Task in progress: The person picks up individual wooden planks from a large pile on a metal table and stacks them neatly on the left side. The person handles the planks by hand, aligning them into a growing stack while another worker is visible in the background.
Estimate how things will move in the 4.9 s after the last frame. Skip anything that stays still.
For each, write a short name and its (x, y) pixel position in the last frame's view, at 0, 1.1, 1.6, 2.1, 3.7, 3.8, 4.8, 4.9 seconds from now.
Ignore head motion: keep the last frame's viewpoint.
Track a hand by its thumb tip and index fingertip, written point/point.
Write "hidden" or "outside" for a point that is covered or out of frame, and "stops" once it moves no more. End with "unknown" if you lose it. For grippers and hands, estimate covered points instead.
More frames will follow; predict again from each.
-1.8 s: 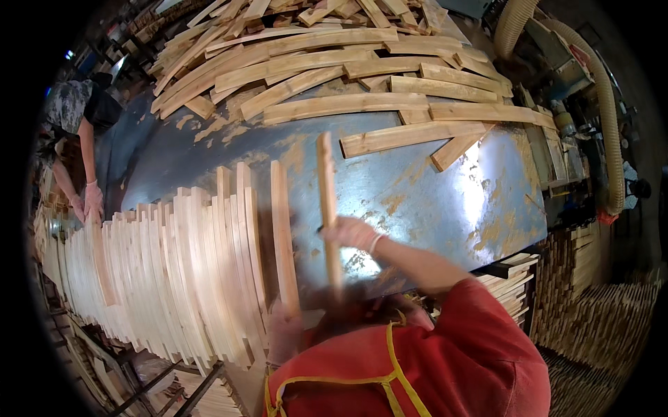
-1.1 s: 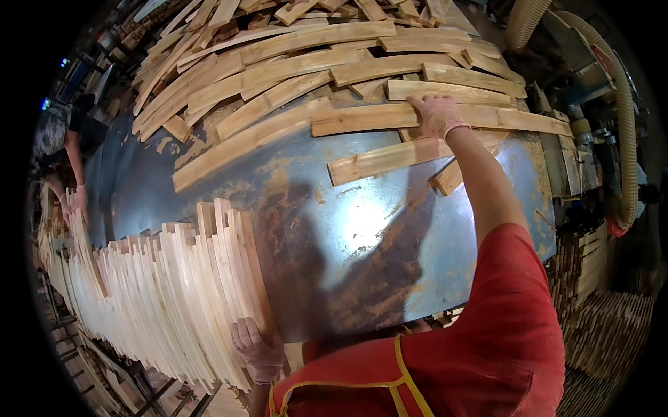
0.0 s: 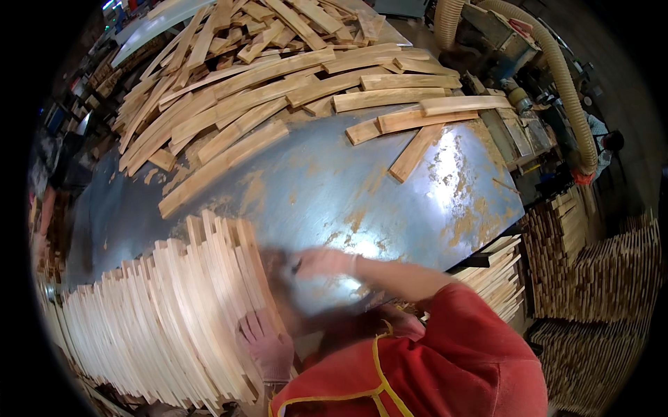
long wooden plank: (222, 167) (222, 167) (222, 167) (222, 167) (222, 167) (222, 167) (176, 198) (178, 202)
pair of wooden planks: (417, 119) (428, 188) (389, 213) (270, 296) hidden hidden hidden hidden
pair of wooden planks: hidden hidden hidden (408, 115) (370, 127) (370, 130) (283, 264) (283, 264)
left hand: (281, 335)/(257, 311) (277, 333)/(259, 319) (281, 326)/(259, 305) (305, 329)/(277, 311) (301, 308)/(288, 291) (301, 309)/(288, 291) (253, 302)/(224, 294) (254, 303)/(226, 294)
right hand: (303, 272)/(300, 255) (410, 200)/(425, 190) (380, 209)/(402, 180) (335, 262)/(343, 245) (378, 137)/(369, 116) (382, 140)/(374, 118) (200, 186)/(194, 174) (201, 190)/(197, 178)

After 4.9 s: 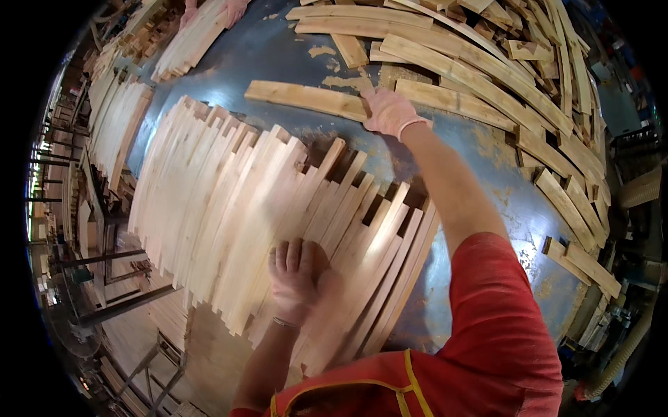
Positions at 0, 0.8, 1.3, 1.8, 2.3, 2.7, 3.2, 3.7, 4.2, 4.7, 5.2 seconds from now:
long wooden plank: (329, 102) (412, 258) (396, 250) (284, 217) (312, 203) (319, 202) (340, 202) (341, 213) (324, 208) (277, 224) (306, 202)
bundle of wooden planks: hidden (358, 239) (358, 239) (297, 212) (297, 217) (311, 202) (337, 216) (325, 206) (311, 203) (265, 213) (287, 207)
wooden plank: hidden hidden hidden hidden hidden hidden (169, 183) (163, 167) (163, 134) (334, 179) (332, 202)
left hand: (329, 272)/(309, 242) (352, 298)/(344, 275) (366, 295)/(372, 283) (201, 251)/(197, 236) (211, 286)/(214, 285) (234, 206)/(226, 197) (149, 243)/(153, 239) (128, 211)/(136, 212) (139, 213)/(122, 170) (205, 234)/(195, 201) (231, 215)/(224, 191)
right hand: (367, 118)/(371, 102) (390, 316)/(402, 286) (372, 279)/(384, 260) (256, 226)/(278, 223) (285, 208)/(316, 194) (298, 205)/(316, 193) (319, 204)/(349, 196) (320, 202)/(357, 199) (308, 203)/(340, 194) (279, 212)/(304, 183) (292, 222)/(319, 209)

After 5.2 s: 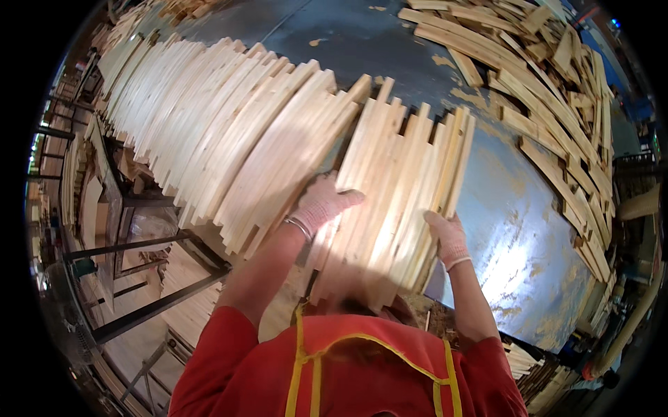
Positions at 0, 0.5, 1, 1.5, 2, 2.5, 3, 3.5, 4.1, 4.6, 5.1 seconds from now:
bundle of wooden planks: (386, 198) (383, 110) (241, 101) (253, 123) (246, 126) (240, 125) (190, 129) (240, 125) (245, 112) (192, 116) (220, 106)
wooden plank: (451, 198) (494, 138) (348, 22) (389, 22) (460, 244) (460, 229) (440, 183) stops
wooden plank: hidden hidden hidden (256, 153) (241, 114) (177, 128) stops
wooden plank: hidden hidden hidden hidden hidden (276, 133) (228, 118) (328, 124) (340, 128) (273, 86) hidden
wooden plank: hidden hidden hidden hidden hidden hidden hidden hidden hidden (259, 128) (203, 142)
left hand: (362, 201)/(333, 174) (315, 115)/(282, 63) (197, 114)/(193, 91) (195, 148)/(201, 132) (230, 153)/(219, 130) (251, 187)/(239, 155) (238, 195)/(226, 164) (229, 173)/(227, 143) (202, 165)/(197, 140) (193, 168)/(185, 128) (200, 143)/(204, 133)
right hand: (426, 213)/(437, 203) (447, 153)/(463, 130) (286, 106)/(285, 70) (344, 98)/(356, 72) (431, 267)/(436, 253) (437, 260)/(440, 248) (313, 153)/(321, 145) (299, 177)/(327, 134) (327, 176)/(339, 144) (246, 176)/(257, 149) (230, 174)/(228, 132)

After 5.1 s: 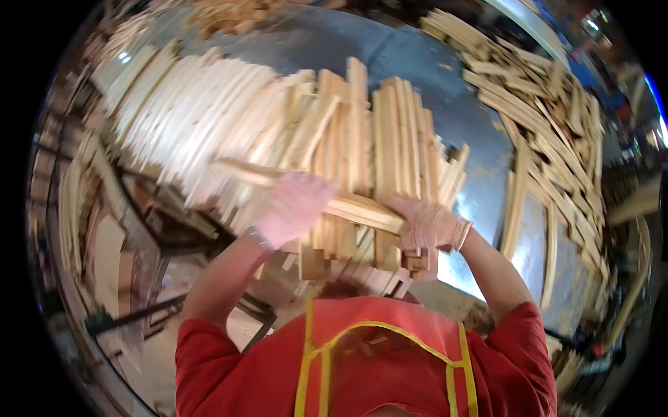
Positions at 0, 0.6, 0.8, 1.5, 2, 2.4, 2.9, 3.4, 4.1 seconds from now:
bundle of wooden planks: (371, 167) (366, 174) (365, 177) (405, 175) (405, 175) (405, 175) (405, 175) hidden hidden
wooden plank: (303, 151) (281, 180) (296, 179) (380, 185) hidden hidden hidden hidden hidden
wooden plank: (313, 196) (218, 161) (218, 161) (218, 161) hidden hidden hidden hidden hidden
wooden plank: (517, 198) (517, 198) (517, 198) (528, 218) (539, 259) (565, 291) (570, 348) (555, 377) (539, 363)
left hand: (320, 199)/(322, 187) (270, 168)/(261, 153) (300, 170)/(298, 158) (422, 239)/(422, 201) (407, 230)/(413, 202) (488, 287)/(495, 262) (514, 313)/(536, 302) (539, 331)/(557, 320) (509, 344)/(515, 336)
right hand: (400, 241)/(381, 196) (410, 197)/(424, 184) (387, 196)/(401, 183) (485, 236)/(493, 225) (488, 257)/(501, 246) (505, 277)/(500, 258) (538, 351)/(560, 345) (515, 386)/(520, 387) (523, 356)/(518, 360)

